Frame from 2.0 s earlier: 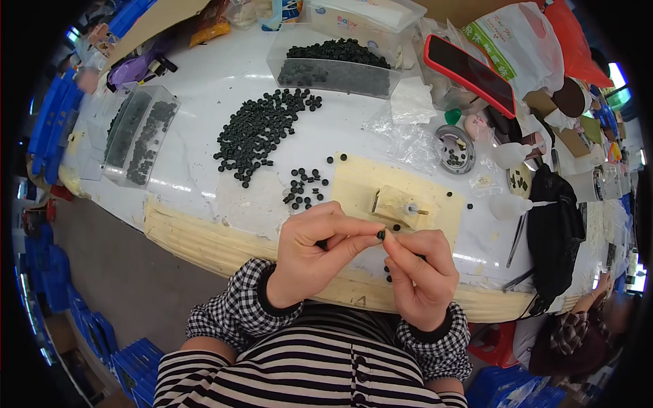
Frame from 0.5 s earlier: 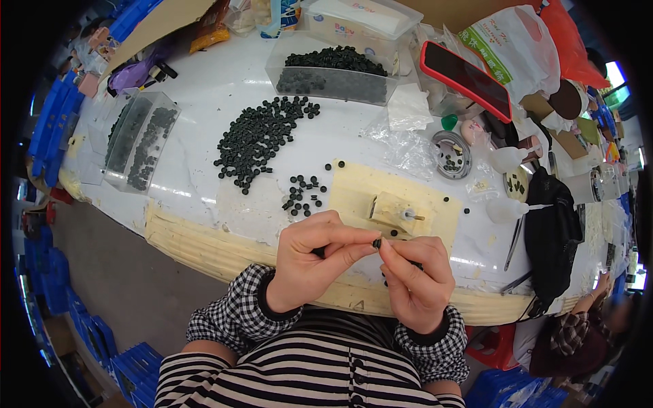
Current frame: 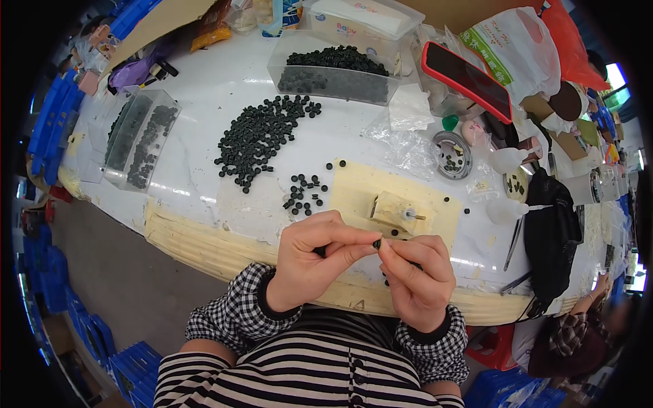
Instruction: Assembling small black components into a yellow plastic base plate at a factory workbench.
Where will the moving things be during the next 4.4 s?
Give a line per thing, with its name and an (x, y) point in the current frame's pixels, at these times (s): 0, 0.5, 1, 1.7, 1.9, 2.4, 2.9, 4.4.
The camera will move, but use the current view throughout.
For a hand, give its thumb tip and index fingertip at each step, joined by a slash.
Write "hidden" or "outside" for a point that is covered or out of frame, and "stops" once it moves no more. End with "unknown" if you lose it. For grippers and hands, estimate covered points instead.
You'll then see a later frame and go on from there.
handful of small black components: (319, 251) (321, 250) (321, 249) (320, 257) (320, 257) (320, 259) (288, 226) (352, 280)
left hand: (369, 251)/(375, 234) (368, 250)/(375, 235) (368, 250)/(375, 235) (370, 253)/(372, 238) (369, 253)/(371, 239) (368, 253)/(372, 239) (285, 203)/(297, 189) (367, 251)/(388, 254)
right hand: (381, 265)/(378, 243) (384, 264)/(377, 244) (384, 264)/(378, 244) (385, 261)/(385, 239) (383, 260)/(384, 239) (384, 259)/(385, 238) (385, 260)/(389, 238) (388, 264)/(391, 249)

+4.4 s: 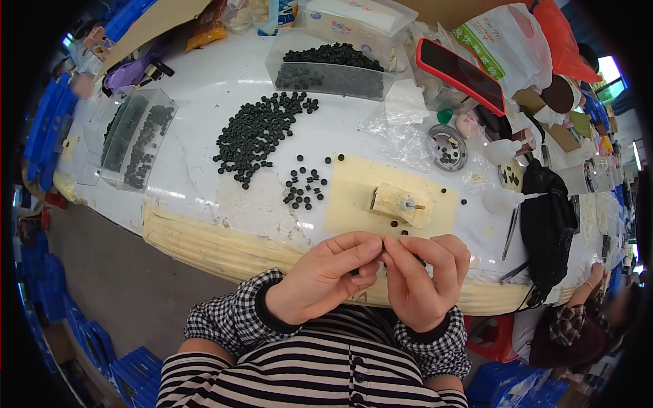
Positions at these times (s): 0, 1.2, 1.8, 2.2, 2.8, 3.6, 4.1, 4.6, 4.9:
thin glue applicator needle: (417, 207) (401, 232) (397, 233) (420, 203) stops
handful of small black components: (354, 271) (353, 252) (352, 252) (333, 230) (326, 228) (324, 240) stops
small black round component: (384, 246) (372, 238) (372, 238) (370, 230) (374, 225) (381, 229) stops
left hand: (368, 242)/(389, 245) (363, 220)/(375, 247) (364, 220)/(377, 244) (361, 220)/(367, 235) (370, 226)/(370, 218) (369, 237)/(375, 220) stops
right hand: (389, 254)/(392, 238) (420, 228)/(412, 222) (415, 229)/(407, 224) (427, 205)/(434, 200) (375, 256)/(377, 228) (383, 254)/(386, 228) stops

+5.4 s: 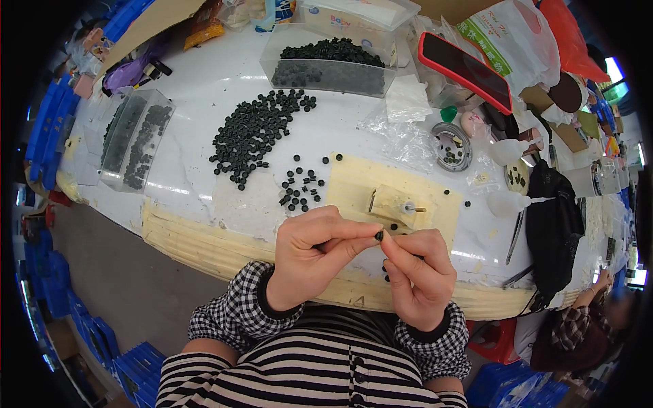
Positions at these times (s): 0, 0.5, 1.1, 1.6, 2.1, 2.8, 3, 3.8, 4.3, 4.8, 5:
thin glue applicator needle: (418, 209) (418, 209) (419, 210) (418, 238) (409, 240) (406, 243) (402, 247) (395, 245) (430, 216) (417, 213) (417, 213)
handful of small black components: (319, 246) (276, 219) (321, 240) (333, 257) (326, 275) hidden hidden (330, 279) (338, 241) (321, 240) (322, 244)
small black round component: (379, 236) (320, 200) hidden hidden hidden hidden hidden hidden hidden hidden hidden
left hand: (369, 242)/(375, 225) (311, 209)/(313, 195) (324, 204)/(353, 211) (350, 224)/(376, 222) (359, 235)/(385, 222) (355, 235)/(379, 230) (354, 231)/(379, 234) (354, 228)/(379, 234) (358, 238)/(375, 228) (360, 243)/(370, 227) (368, 243)/(377, 219)
right hand: (380, 262)/(380, 236) (399, 251)/(404, 225) (423, 218)/(428, 201) (429, 239)/(436, 230) (425, 242)/(430, 234) (423, 244)/(426, 235) (418, 245)/(423, 237) (396, 249)/(411, 240) (440, 222)/(448, 216) (392, 255)/(396, 231) (378, 257)/(379, 234)

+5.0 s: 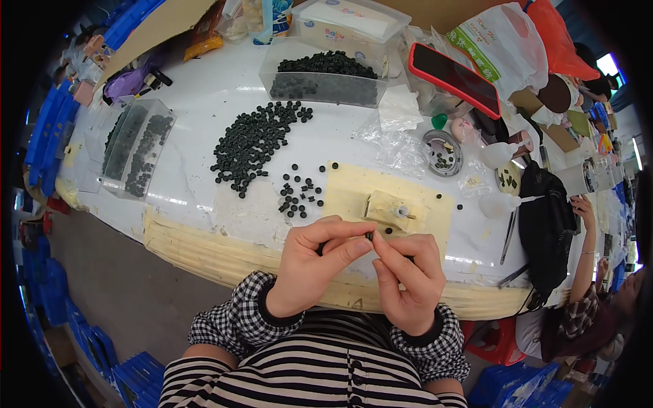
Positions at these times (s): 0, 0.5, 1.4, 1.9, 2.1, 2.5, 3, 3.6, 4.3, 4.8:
left hand: (364, 245)/(372, 223) (362, 248)/(367, 224) (361, 247)/(365, 229) stops
right hand: (374, 259)/(375, 236) (373, 261)/(375, 236) (375, 263)/(374, 238) (373, 266)/(371, 241) (373, 265)/(371, 242) (372, 265)/(369, 241) (371, 265)/(370, 242) (370, 267)/(369, 242) (388, 256)/(391, 228) (406, 249)/(410, 225)

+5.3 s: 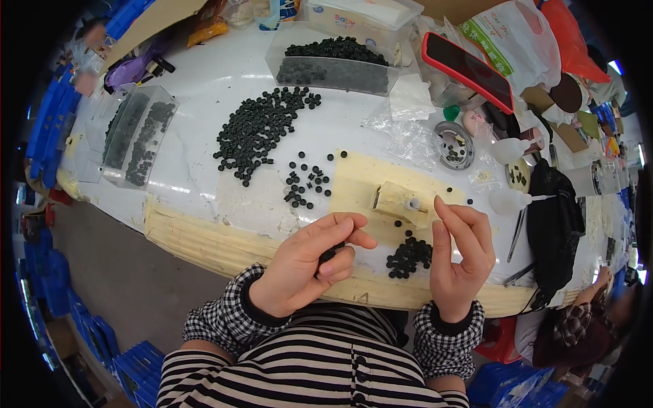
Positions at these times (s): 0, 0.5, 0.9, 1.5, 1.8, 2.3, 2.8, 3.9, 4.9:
thin glue applicator needle: (421, 209) (434, 215) (397, 243) (392, 242) (431, 210) (422, 207) stops
handful of small black components: (329, 256) (336, 258) hidden hidden hidden (328, 237) (325, 245) (323, 241) (320, 241)
left hand: (344, 220)/(369, 221) (351, 222)/(372, 234) (360, 225)/(380, 245) (359, 224)/(383, 241) (358, 228)/(374, 231) (362, 242)/(371, 221) (369, 244)/(376, 221) (365, 241)/(372, 225) (364, 243)/(370, 228)
right hand: (434, 225)/(439, 202) (437, 227)/(446, 215) (409, 241)/(409, 235) (401, 241)/(404, 235) (442, 215)/(449, 209) (416, 236)/(422, 214) (381, 258)/(381, 232) (379, 260)/(379, 232) (377, 260)/(375, 234)

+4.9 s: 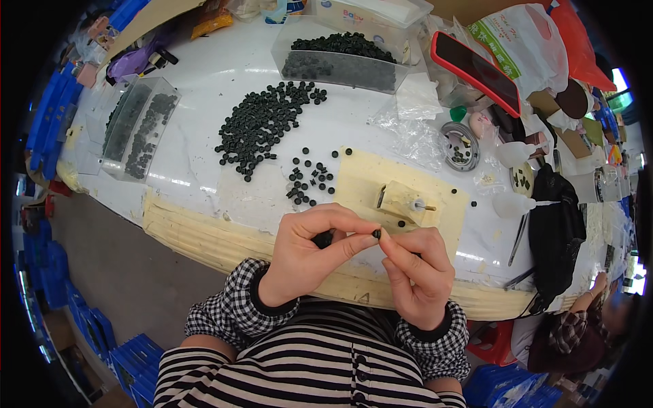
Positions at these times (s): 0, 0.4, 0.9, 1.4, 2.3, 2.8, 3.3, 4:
handful of small black components: (322, 240) (322, 240) (321, 239) (320, 239) (326, 247) (342, 234) (343, 238) (344, 243)
small black round component: hidden hidden hidden hidden hidden (372, 244) (383, 242) (386, 246)
left hand: (368, 243)/(374, 227) (368, 242)/(375, 226) (366, 243)/(372, 228) (365, 243)/(373, 227) (331, 217)/(352, 207) (355, 237)/(371, 213) (369, 238)/(386, 238) (373, 244)/(383, 240)
right hand: (379, 260)/(379, 234) (380, 261)/(380, 235) (380, 260)/(378, 235) (380, 259)/(377, 234) (430, 234)/(434, 216) (380, 250)/(382, 232) (390, 250)/(396, 225) (391, 252)/(393, 231)

